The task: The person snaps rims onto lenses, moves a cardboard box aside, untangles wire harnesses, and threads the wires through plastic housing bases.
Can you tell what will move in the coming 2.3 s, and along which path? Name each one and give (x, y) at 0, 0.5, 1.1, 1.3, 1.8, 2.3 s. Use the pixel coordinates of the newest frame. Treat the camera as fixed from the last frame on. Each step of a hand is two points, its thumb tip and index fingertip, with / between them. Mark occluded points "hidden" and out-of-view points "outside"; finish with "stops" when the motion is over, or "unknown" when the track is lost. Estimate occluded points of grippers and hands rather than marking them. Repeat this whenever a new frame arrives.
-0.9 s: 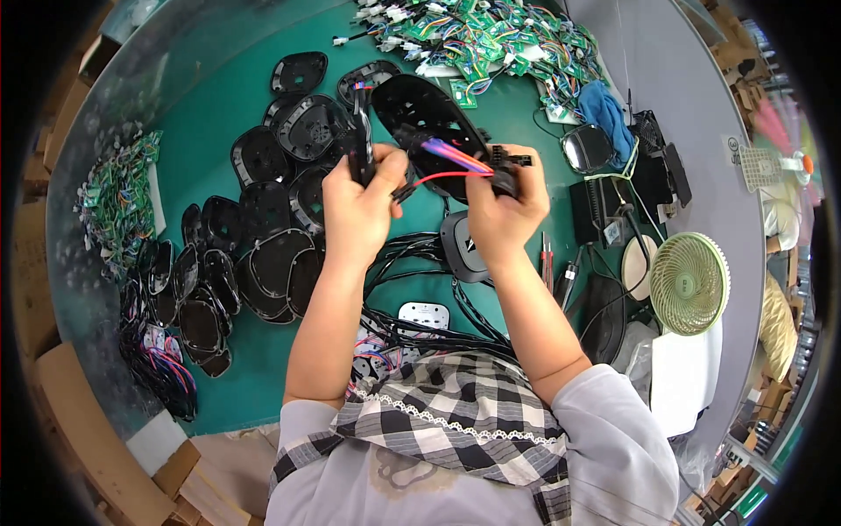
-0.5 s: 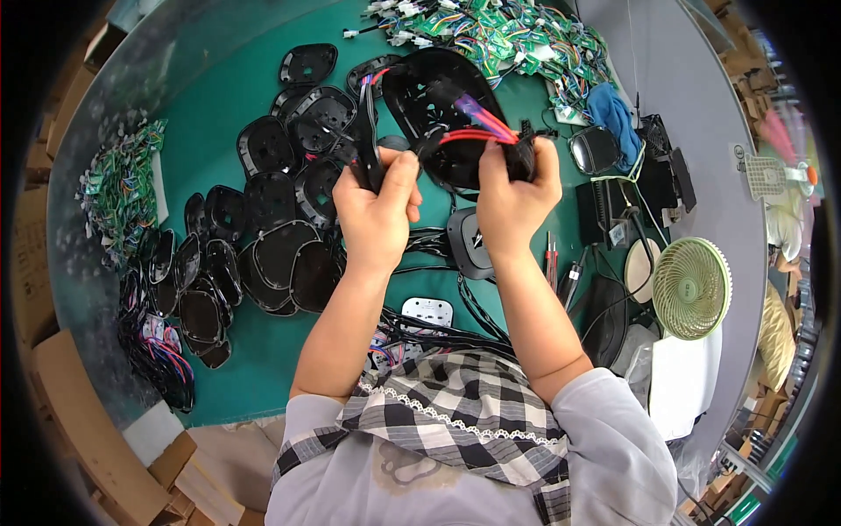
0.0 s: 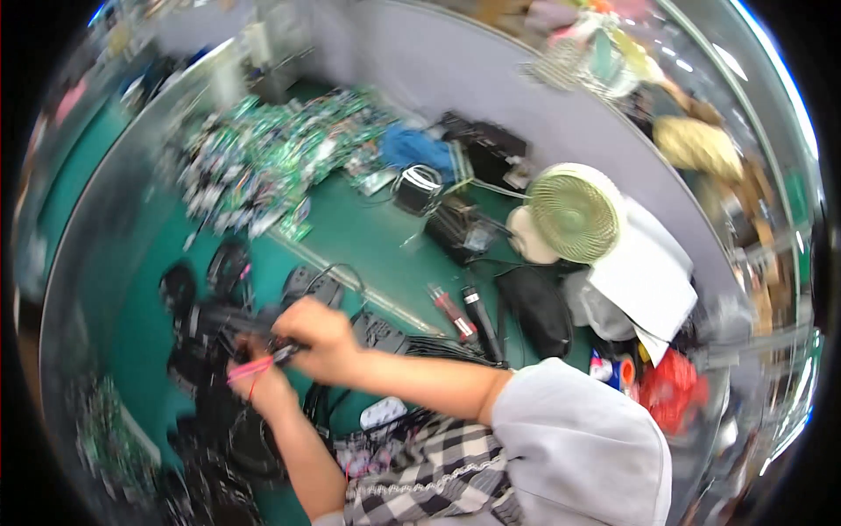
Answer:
black plastic housing base: (236, 327) (294, 381) (263, 343) (269, 331) (271, 325) (262, 282)
bunch of black wire harnesses: (252, 375) (204, 400) (159, 412) (159, 416) (177, 410) (227, 386)
black cable with red and blue wire ends: (280, 355) (278, 325) (279, 297) (280, 352) (279, 358) (305, 270)
left hand: (257, 341)/(252, 333) (212, 382)/(224, 380) (152, 397)/(152, 376) (158, 402)/(147, 378) (172, 397)/(176, 378) (236, 378)/(246, 362)
right hand: (285, 345)/(283, 331) (279, 341)/(279, 349) (285, 315)/(290, 309) (291, 353)/(284, 342) (294, 359)/(271, 341) (298, 277)/(289, 272)

